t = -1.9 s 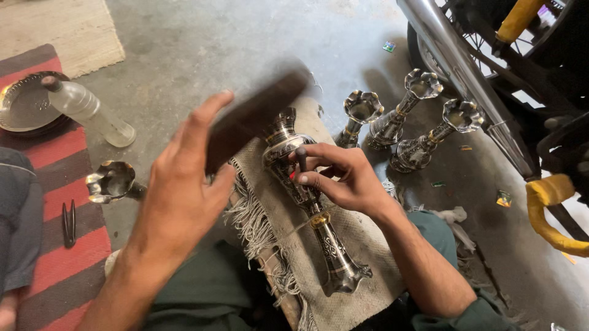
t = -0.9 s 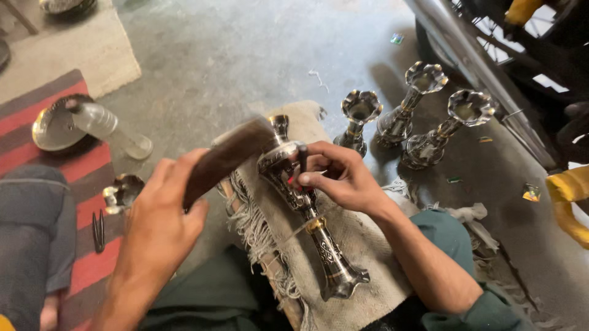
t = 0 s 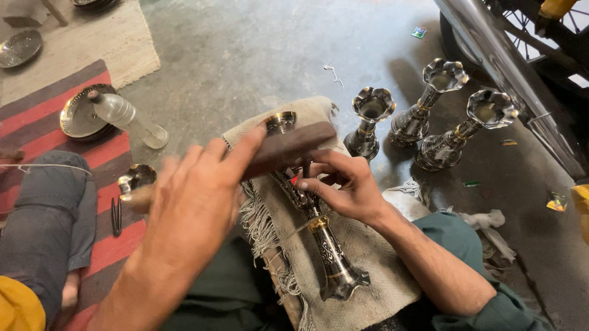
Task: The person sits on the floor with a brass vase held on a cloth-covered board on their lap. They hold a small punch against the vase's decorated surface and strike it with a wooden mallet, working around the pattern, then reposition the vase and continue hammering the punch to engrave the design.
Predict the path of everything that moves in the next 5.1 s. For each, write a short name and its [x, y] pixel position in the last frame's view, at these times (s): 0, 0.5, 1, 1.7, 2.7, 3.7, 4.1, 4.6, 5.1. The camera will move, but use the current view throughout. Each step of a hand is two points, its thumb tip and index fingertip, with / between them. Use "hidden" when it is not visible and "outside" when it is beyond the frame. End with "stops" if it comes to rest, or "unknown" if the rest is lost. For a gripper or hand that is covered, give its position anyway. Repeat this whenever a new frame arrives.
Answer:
dark wooden mallet: [262, 156] [249, 158] [245, 160] [236, 155] [233, 173] [221, 177] [222, 182] [212, 191] [225, 142]
small metal punch: [306, 172] [303, 170] [302, 169] [298, 172] [289, 183] [283, 184] [283, 187] [287, 173] [293, 174]
left hand: [230, 185]/[257, 122] [221, 176]/[244, 125] [217, 184]/[238, 134] [227, 193]/[226, 123] [204, 199]/[225, 140] [205, 206]/[210, 142] [190, 212]/[213, 147] [209, 222]/[202, 165] [229, 178]/[212, 109]
right hand: [304, 184]/[303, 158] [303, 183]/[300, 160] [302, 184]/[296, 157] [302, 188]/[294, 159] [291, 198]/[287, 184] [290, 198]/[279, 181] [286, 202]/[277, 189] [291, 192]/[279, 168] [298, 193]/[291, 163]

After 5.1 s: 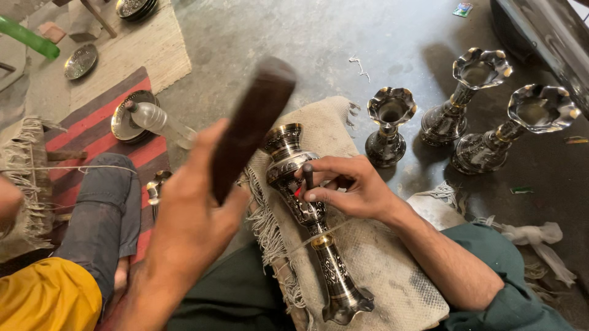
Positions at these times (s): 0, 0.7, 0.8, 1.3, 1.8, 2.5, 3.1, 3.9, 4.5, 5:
dark wooden mallet: [236, 152] [247, 145] [256, 166] [259, 162] [257, 163] [248, 161] [229, 170] [217, 183] [269, 296] [280, 300]
small metal punch: [308, 178] [310, 177] [310, 179] [311, 178] [309, 177] [305, 182] [300, 175] [316, 160] hidden hidden
engraved brass vase: [318, 230] [318, 230] [318, 230] [318, 230] [318, 230] [318, 230] [318, 230] [318, 230] [318, 230] [325, 217]
left hand: [241, 186]/[222, 120] [245, 187]/[235, 112] [224, 192]/[248, 138] [220, 186]/[246, 137] [224, 187]/[245, 133] [217, 189]/[238, 130] [214, 202]/[218, 147] [204, 219]/[200, 169] [268, 288]/[250, 260] [396, 269]/[401, 259]
right hand: [314, 198]/[306, 168] [312, 196]/[304, 171] [312, 197]/[303, 176] [314, 196]/[304, 173] [314, 196]/[305, 166] [313, 195]/[300, 168] [303, 194]/[290, 169] [315, 174]/[310, 153] outside outside/[427, 318]

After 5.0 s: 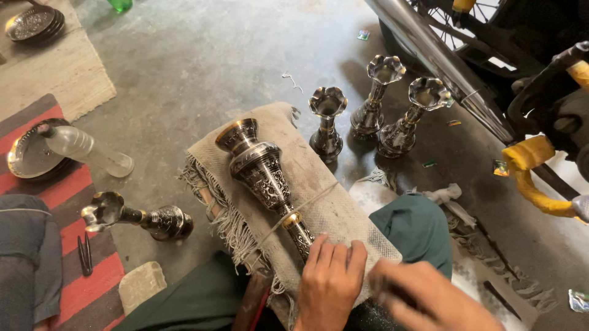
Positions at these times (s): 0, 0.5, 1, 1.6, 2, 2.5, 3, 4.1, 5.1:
dark wooden mallet: [252, 305] [252, 305] [239, 290] [227, 277] [196, 232] [208, 218] [195, 222] [189, 225] [199, 227]
small metal punch: hidden [406, 227] [289, 168] [270, 183] [266, 186] [267, 188] [263, 190] [262, 184] [286, 161]
left hand: [353, 251]/[356, 240] [347, 260]/[350, 249] [311, 275]/[300, 259] [253, 286]/[231, 265] [212, 250]/[177, 209] [196, 242]/[187, 191] [193, 240]/[168, 192] [192, 251]/[165, 196] [237, 234]/[214, 211]
right hand: [395, 301]/[387, 285] [415, 234]/[406, 222] [295, 187]/[285, 173] [279, 194]/[265, 179] [276, 198]/[260, 182] [276, 200]/[259, 188] [272, 201]/[253, 187] [269, 193]/[252, 177] [289, 175]/[276, 152]

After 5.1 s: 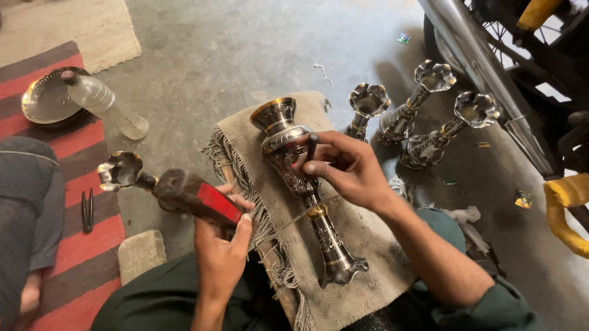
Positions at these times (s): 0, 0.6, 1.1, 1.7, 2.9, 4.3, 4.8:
dark wooden mallet: [212, 204] [224, 147] [245, 138] [236, 122] [236, 117] [209, 212] [252, 176]
small metal punch: [310, 153] [309, 153] [306, 154] [307, 152] [303, 153] [294, 175] [289, 176]
left hand: [247, 217]/[228, 190] [211, 181]/[214, 121] [212, 146]/[243, 103] [235, 156]/[231, 81] [233, 154]/[231, 88] [212, 242]/[192, 196] [219, 208]/[226, 140]
right hand: [311, 168]/[302, 142] [305, 169]/[303, 144] [304, 168]/[302, 141] [306, 167]/[304, 138] [303, 170]/[298, 144] [297, 183]/[285, 160] [292, 185]/[288, 177]

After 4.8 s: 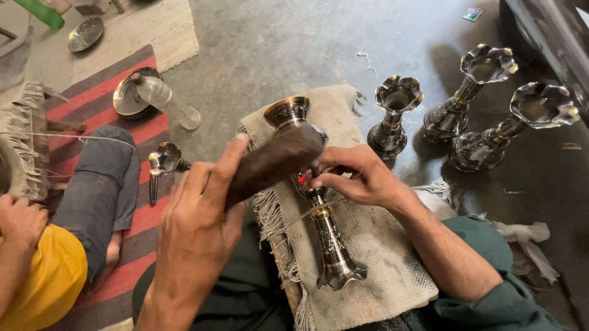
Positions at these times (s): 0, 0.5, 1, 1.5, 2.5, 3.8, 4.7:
dark wooden mallet: [250, 175] [245, 175] [266, 139] [264, 146] [231, 252] [279, 275] [259, 251]
small metal punch: [315, 171] [318, 164] [322, 166] [320, 168] [407, 127] [420, 180] [343, 159]
engraved brass vase: [318, 202] [318, 202] [318, 202] [318, 202] [318, 202] [325, 198] [339, 203]
left hand: [239, 199]/[240, 137] [224, 205]/[232, 140] [249, 179]/[256, 103] [218, 166]/[254, 114] [230, 273]/[226, 233] [383, 268]/[389, 260] [280, 270]/[271, 239]
right hand: [318, 180]/[313, 172] [317, 178]/[311, 158] [319, 180]/[316, 155] [318, 181]/[311, 156] [396, 138]/[401, 119] [403, 171]/[414, 157] [340, 173]/[339, 150]

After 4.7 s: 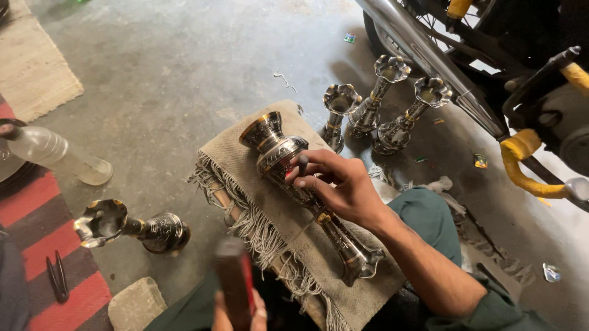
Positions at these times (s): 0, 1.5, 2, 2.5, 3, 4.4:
dark wooden mallet: [237, 294] [239, 162] [227, 154] [225, 167] [232, 169] [255, 152]
left hand: [259, 307]/[239, 278] [213, 183]/[227, 121] [223, 190]/[212, 119] [197, 186]/[216, 136] [216, 204]/[219, 137] [231, 197]/[235, 119]
right hand: [302, 182]/[296, 162] [301, 177]/[294, 151] [300, 178]/[292, 154] [299, 179]/[289, 152] [303, 180]/[295, 158] [295, 187]/[288, 159]

